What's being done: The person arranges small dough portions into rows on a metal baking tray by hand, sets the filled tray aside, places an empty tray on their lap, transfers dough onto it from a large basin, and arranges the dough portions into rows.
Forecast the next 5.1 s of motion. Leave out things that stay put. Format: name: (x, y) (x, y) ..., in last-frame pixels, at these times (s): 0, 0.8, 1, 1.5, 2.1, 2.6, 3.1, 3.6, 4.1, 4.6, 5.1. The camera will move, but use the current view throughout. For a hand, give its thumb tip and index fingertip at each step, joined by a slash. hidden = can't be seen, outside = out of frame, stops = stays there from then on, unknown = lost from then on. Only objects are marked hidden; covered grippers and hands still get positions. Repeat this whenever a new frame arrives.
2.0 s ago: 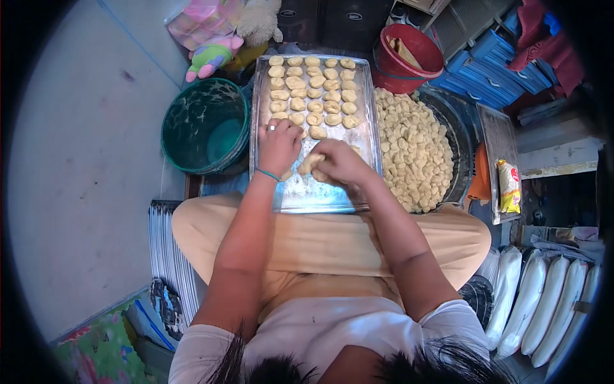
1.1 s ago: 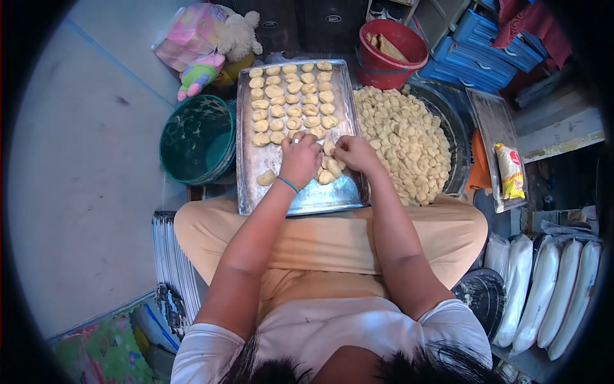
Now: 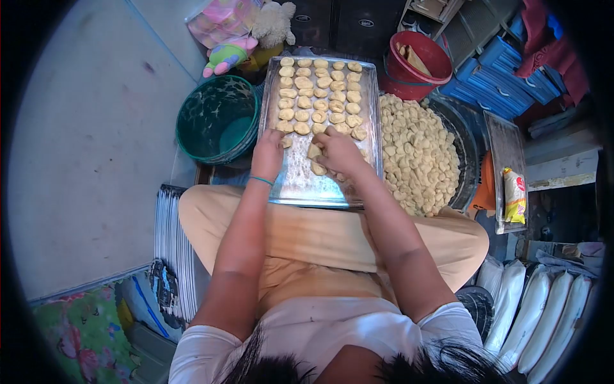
left hand: (281, 146)/(283, 136) (316, 152)/(321, 142) (320, 150)/(323, 142) (348, 163)/(350, 154) (359, 156)/(360, 149) (300, 170)/(299, 159) (294, 161)/(287, 154) (306, 168)/(302, 154) (323, 170)/(326, 155) (332, 170)/(342, 161) (319, 170)/(309, 147)
right hand: (317, 154)/(318, 142) (338, 158)/(339, 149) (344, 151)/(347, 143) (360, 148)/(363, 148) (376, 154)/(377, 155) (311, 160)/(313, 149) (337, 177)/(338, 167) (329, 171)/(331, 158) (339, 171)/(346, 163) (357, 167)/(357, 161) (386, 204)/(401, 188)

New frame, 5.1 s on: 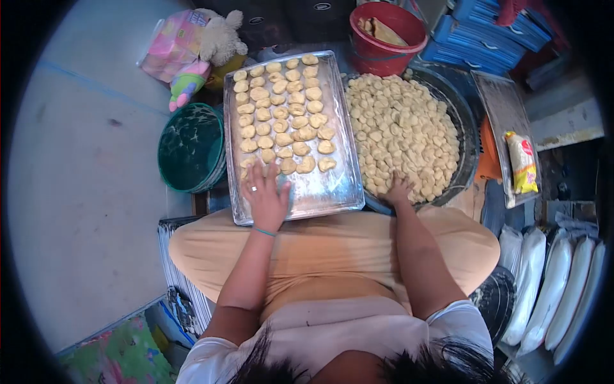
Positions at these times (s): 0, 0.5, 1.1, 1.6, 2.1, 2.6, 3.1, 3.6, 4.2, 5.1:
handful of dough portions: hidden hidden (407, 161) (277, 207) (246, 211) (264, 205) (264, 203) (294, 217) (279, 228) (263, 226)
left hand: (288, 183)/(272, 162) (268, 192)/(255, 176) (306, 200)/(299, 181) (261, 201)/(269, 196) (240, 207)/(238, 195) (266, 202)/(266, 195) (267, 205)/(266, 190) (285, 203)/(294, 192) (272, 212)/(276, 202) (253, 208)/(252, 193)
right hand: (382, 193)/(395, 173) (390, 192)/(404, 176) (401, 161)/(402, 152) (279, 208)/(279, 184) (274, 206)/(267, 189) (283, 213)/(284, 199) (315, 199)/(313, 186) (302, 213)/(299, 198) (281, 226)/(275, 207) (265, 237)/(260, 220)

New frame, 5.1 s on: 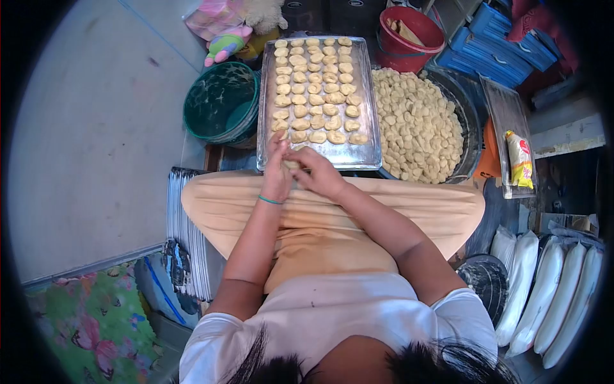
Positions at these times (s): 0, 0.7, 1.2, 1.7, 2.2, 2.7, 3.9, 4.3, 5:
small clump of dough portions: hidden hidden (420, 158) (350, 152) (359, 153) (366, 141) (347, 66) (395, 71) hidden
left hand: (286, 145)/(285, 134) (315, 164)/(316, 154) (321, 159)/(321, 148) (344, 161)/(344, 149) (338, 158)/(343, 152) (343, 160)/(348, 151) (334, 161)/(338, 148) (284, 142)/(280, 129) (305, 165)/(302, 153)
right hand: (292, 175)/(289, 158) (392, 174)/(396, 166) (411, 156)/(415, 156) (354, 154)/(354, 145) (359, 159)/(361, 152) (358, 152)/(364, 137) (346, 65)/(350, 58) (390, 71)/(399, 63) (313, 166)/(314, 153)

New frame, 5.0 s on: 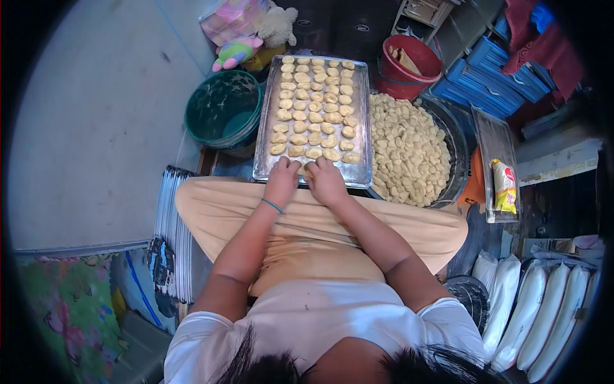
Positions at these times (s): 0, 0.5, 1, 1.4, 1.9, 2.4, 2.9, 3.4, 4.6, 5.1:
left hand: (299, 178)/(297, 166) (329, 149)/(331, 138) (291, 167)/(295, 156) (290, 166)/(293, 155) (311, 169)/(314, 156) (305, 153)/(308, 143) (296, 142)/(296, 132) (304, 138)/(306, 129) (298, 123)/(299, 114) (301, 114)/(301, 104)
right hand: (307, 180)/(309, 167) (387, 153)/(390, 140) (322, 168)/(326, 152) (308, 169)/(309, 152) (335, 175)/(340, 155) (321, 153)/(325, 140) (315, 136)/(316, 123) (336, 134)/(337, 126) (320, 128)/(318, 117) (326, 115)/(331, 103)

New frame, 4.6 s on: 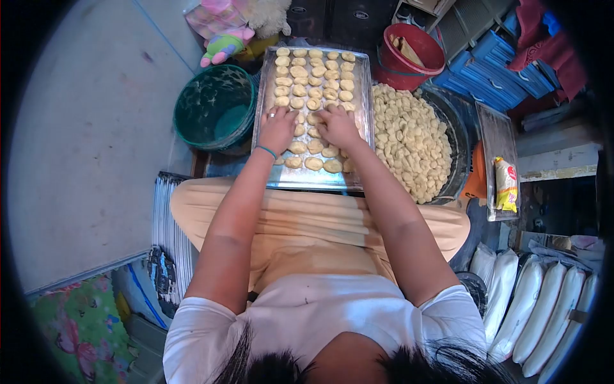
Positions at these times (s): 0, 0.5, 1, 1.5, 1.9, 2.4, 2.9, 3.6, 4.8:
left hand: (296, 123)/(297, 113) (299, 113)/(298, 102) (304, 113)/(299, 93) (165, 211)/(160, 208) (199, 237)/(182, 228) (196, 229)/(186, 224) (198, 225)/(193, 221) (193, 218)/(189, 215) (212, 127)/(213, 129)
right hand: (319, 128)/(317, 116) (326, 113)/(331, 100) (309, 109)/(317, 86) (226, 160)/(218, 140) (210, 212)/(192, 198) (216, 216)/(200, 201) (221, 218)/(205, 205) (219, 226)/(202, 214) (358, 106)/(348, 88)

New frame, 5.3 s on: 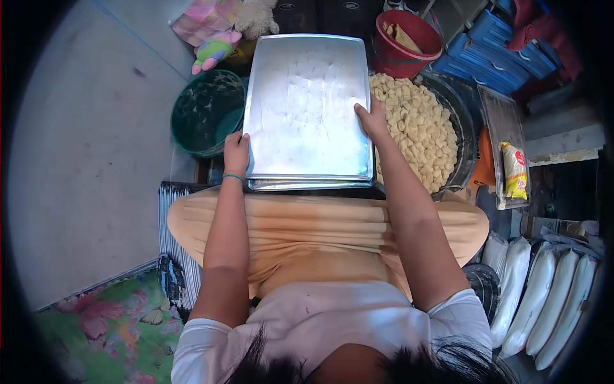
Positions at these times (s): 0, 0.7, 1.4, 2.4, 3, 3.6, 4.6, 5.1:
large heap of dough portions: hidden hidden (407, 126) (387, 64) (313, 111) stops
left hand: (245, 137)/(244, 133) (248, 154)/(245, 146) (401, 132)/(414, 111) (382, 80)/(381, 55) (282, 94)/(281, 82) (269, 58)/(268, 49) (273, 54)/(275, 45) (302, 53)/(307, 41)
right hand: (356, 106)/(366, 93) (292, 118)/(298, 90) (402, 136)/(414, 119) (392, 84)/(396, 56) (312, 76)/(315, 56) (298, 70)/(298, 58) (294, 61)/(289, 47) (322, 84)/(319, 77)

